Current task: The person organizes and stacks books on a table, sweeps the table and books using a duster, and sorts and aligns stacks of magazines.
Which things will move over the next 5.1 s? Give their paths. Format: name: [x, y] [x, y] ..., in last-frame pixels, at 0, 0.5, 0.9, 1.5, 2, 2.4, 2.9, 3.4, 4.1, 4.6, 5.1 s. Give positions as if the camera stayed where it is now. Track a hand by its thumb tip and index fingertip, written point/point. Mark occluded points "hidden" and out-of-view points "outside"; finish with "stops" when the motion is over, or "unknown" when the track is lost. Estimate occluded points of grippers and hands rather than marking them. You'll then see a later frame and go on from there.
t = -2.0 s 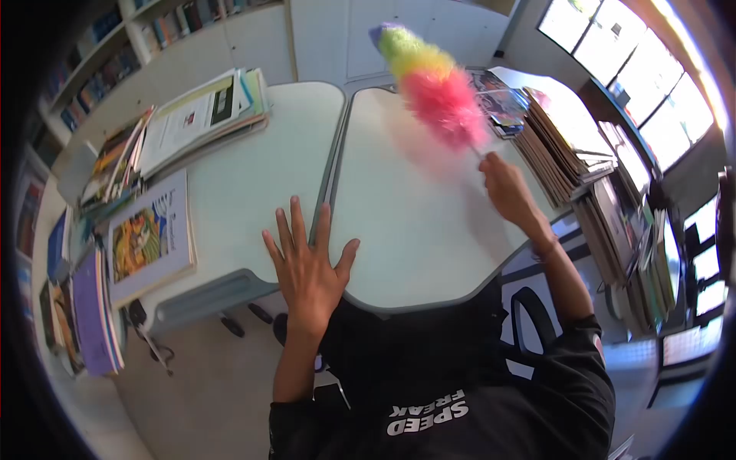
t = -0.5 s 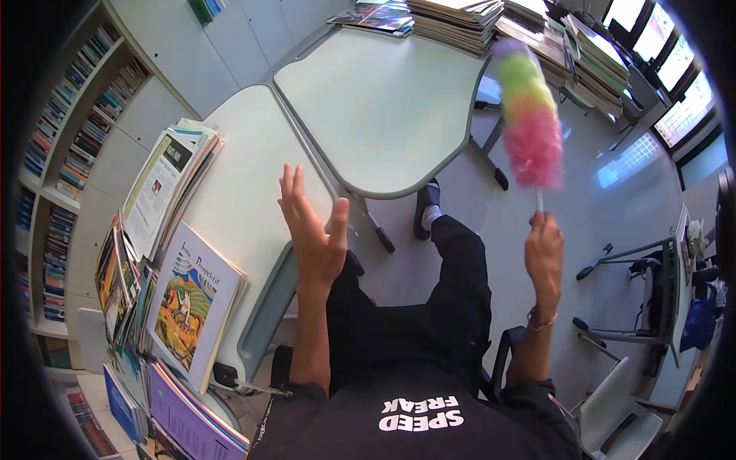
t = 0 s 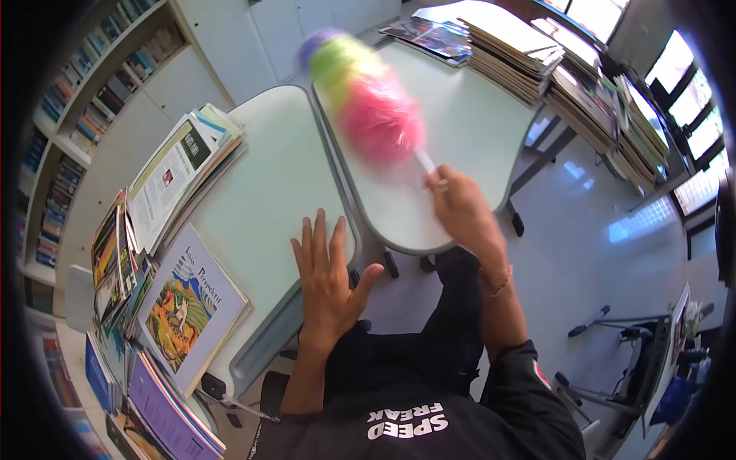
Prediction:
rainbow feather duster: [373, 108] [329, 104] [309, 95] [315, 158] [346, 100] [393, 77] [443, 61] [550, 127] [450, 163] [339, 210] [206, 320]
left hand: [382, 264]/[338, 220] [369, 254]/[322, 218] [327, 253]/[296, 226] [315, 271]/[255, 272] [287, 254]/[244, 256] [384, 160]/[336, 149] [415, 158]/[368, 149] [418, 158]/[374, 148] [429, 356]/[379, 328] [353, 394]/[305, 382] [277, 375]/[248, 372]
right hand: [432, 180]/[443, 196] [415, 121]/[426, 126] [393, 102]/[406, 107] [420, 129]/[426, 125] [445, 103]/[455, 105] [480, 95]/[487, 99] [496, 106]/[505, 116] [589, 202]/[591, 215] [507, 247]/[511, 243] [464, 250]/[472, 255] [278, 258]/[291, 254]

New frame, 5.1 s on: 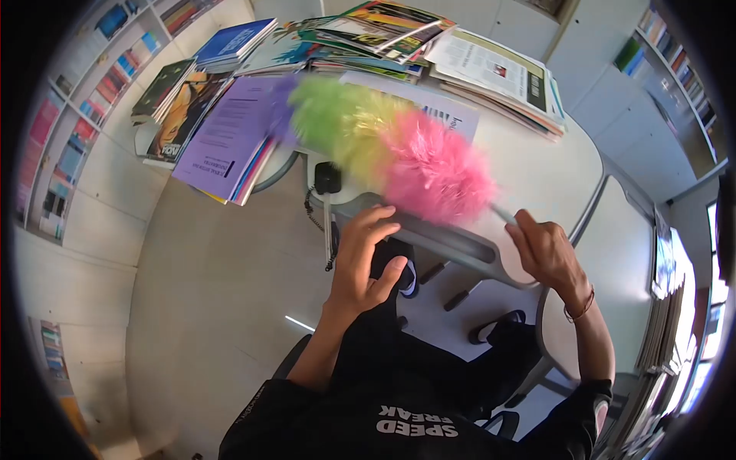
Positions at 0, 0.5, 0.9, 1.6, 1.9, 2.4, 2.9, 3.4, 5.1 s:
rainbow feather duster: [403, 155] [389, 99] [433, 28] [503, 62] stops
left hand: [405, 258]/[397, 226] [425, 208]/[418, 180] [432, 202]/[423, 174] [433, 201]/[430, 171] [437, 205]/[431, 173] [488, 238]/[490, 206] [577, 288]/[585, 261] unknown
right hand: [519, 225]/[527, 235] [499, 176]/[513, 187] [495, 120]/[499, 136] [567, 173]/[551, 184] [582, 230]/[575, 229] [609, 301]/[610, 290] [626, 345]/[630, 336] [636, 349]/[640, 341] [635, 348]/[639, 339]

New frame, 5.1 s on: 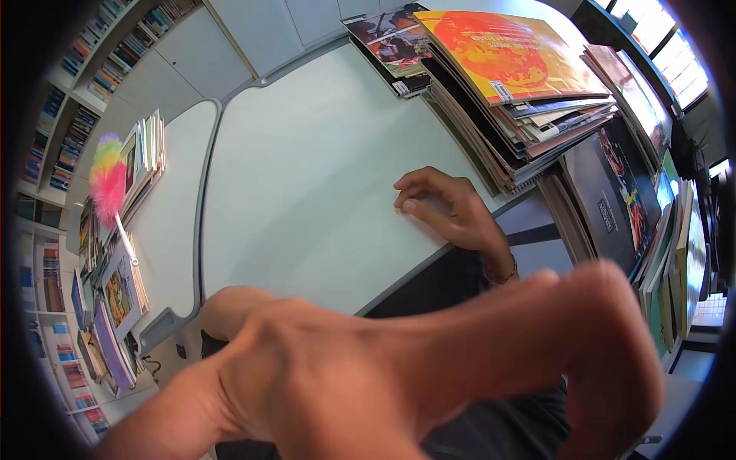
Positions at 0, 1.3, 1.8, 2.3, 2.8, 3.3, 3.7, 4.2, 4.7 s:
yellow book with orange globe: [512, 55] [512, 55] [512, 55] [512, 55] [512, 55] [512, 55] [512, 55] [512, 55] [485, 72]
left hand: outside [400, 107]/[400, 76] [399, 105]/[398, 81] [397, 106]/[397, 86] [395, 106]/[398, 79] [420, 146]/[426, 139] [471, 230]/[488, 218] [463, 115]/[493, 94] [452, 149]/[471, 140]
right hand: [409, 209]/[401, 192] [409, 216]/[400, 197] [410, 213]/[401, 196] [411, 210]/[402, 195] [408, 201]/[402, 188] [438, 194]/[432, 193] [490, 229]/[484, 233] [472, 203]/[470, 204] [475, 185]/[471, 158]

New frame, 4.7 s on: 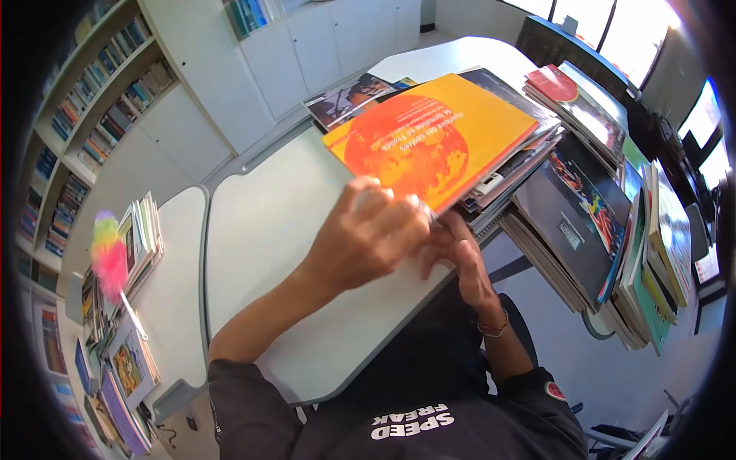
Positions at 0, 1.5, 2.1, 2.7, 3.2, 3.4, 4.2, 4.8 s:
yellow book with orange globe: [428, 140] [185, 323] [178, 327] [168, 334] [161, 339] [165, 335] [165, 335] [173, 337]
left hand: [405, 221]/[418, 211] [150, 355]/[129, 344] [116, 358]/[110, 347] [189, 369]/[171, 353] [202, 358]/[175, 341] [246, 356]/[219, 322] [244, 289]/[225, 261] [200, 337]/[196, 331]
right hand: [430, 246]/[424, 223] [203, 344]/[220, 335] [193, 341]/[213, 334] [188, 352]/[206, 338] [224, 358]/[226, 344] [264, 356]/[266, 344] [362, 307]/[355, 293] [281, 345]/[274, 334]

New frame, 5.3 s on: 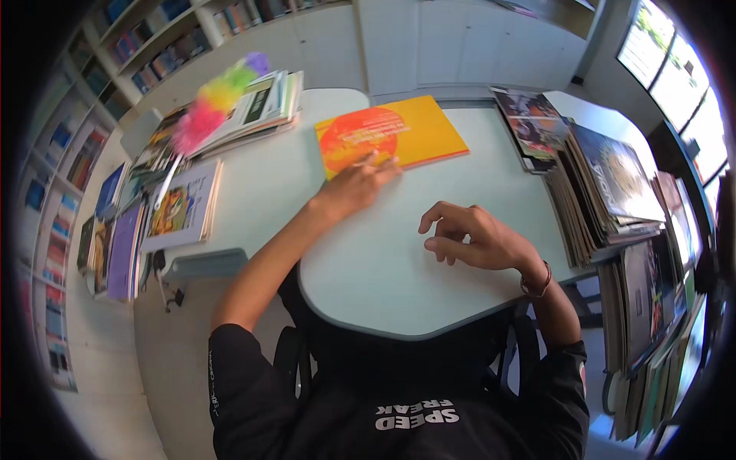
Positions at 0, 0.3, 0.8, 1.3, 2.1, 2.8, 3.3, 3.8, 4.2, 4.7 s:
yellow book with orange globe: [389, 136] [402, 126] stops
black India magazine with sun face: [615, 172] [615, 172] [612, 179] [567, 193] [583, 186] [618, 190] stops
left hand: [371, 180]/[395, 168] [440, 166]/[462, 149] [582, 185]/[600, 180] [508, 231]/[532, 228] [518, 211]/[550, 198] [572, 247]/[593, 226] [573, 243]/[593, 219] [575, 246]/[593, 216] [576, 243]/[592, 210] [576, 251]/[595, 227]
right hand: [433, 248]/[428, 237] [523, 227]/[521, 221] [560, 234]/[552, 234] [560, 235]/[552, 226] [561, 230]/[558, 221] [573, 273]/[584, 272] [582, 272]/[601, 265] [583, 267]/[596, 261] stops

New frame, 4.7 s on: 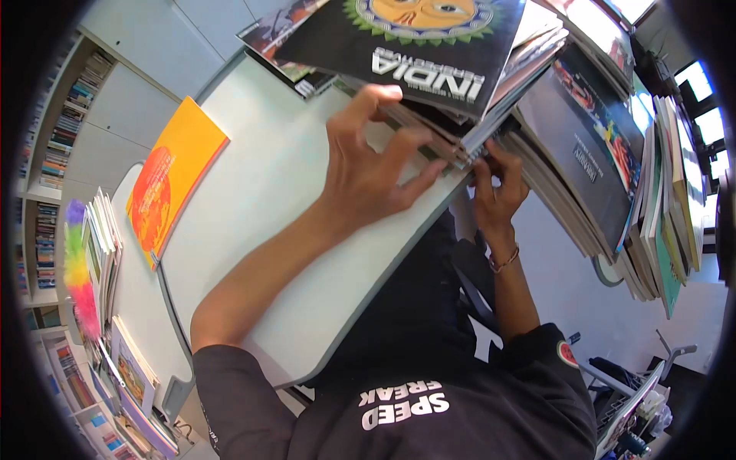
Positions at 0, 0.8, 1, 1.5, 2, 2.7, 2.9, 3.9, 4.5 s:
tall stack of magazines: [460, 103] [460, 103] [460, 103] [460, 103] [437, 93] [441, 100] [438, 101] [425, 95] [419, 94]
left hand: [431, 157]/[423, 121] [427, 154]/[425, 102] [431, 173]/[431, 137] [444, 171]/[420, 159] [435, 150]/[411, 148] [432, 134]/[415, 130] [424, 138]/[414, 132] [386, 100]/[370, 94] [387, 99]/[369, 94]
right hand: [472, 161]/[482, 145] [473, 152]/[485, 137] [475, 149]/[490, 135] [480, 148]/[490, 135] [478, 147]/[490, 133] [475, 138]/[498, 115] [476, 135]/[501, 114] [448, 152]/[496, 121] [460, 153]/[484, 138]

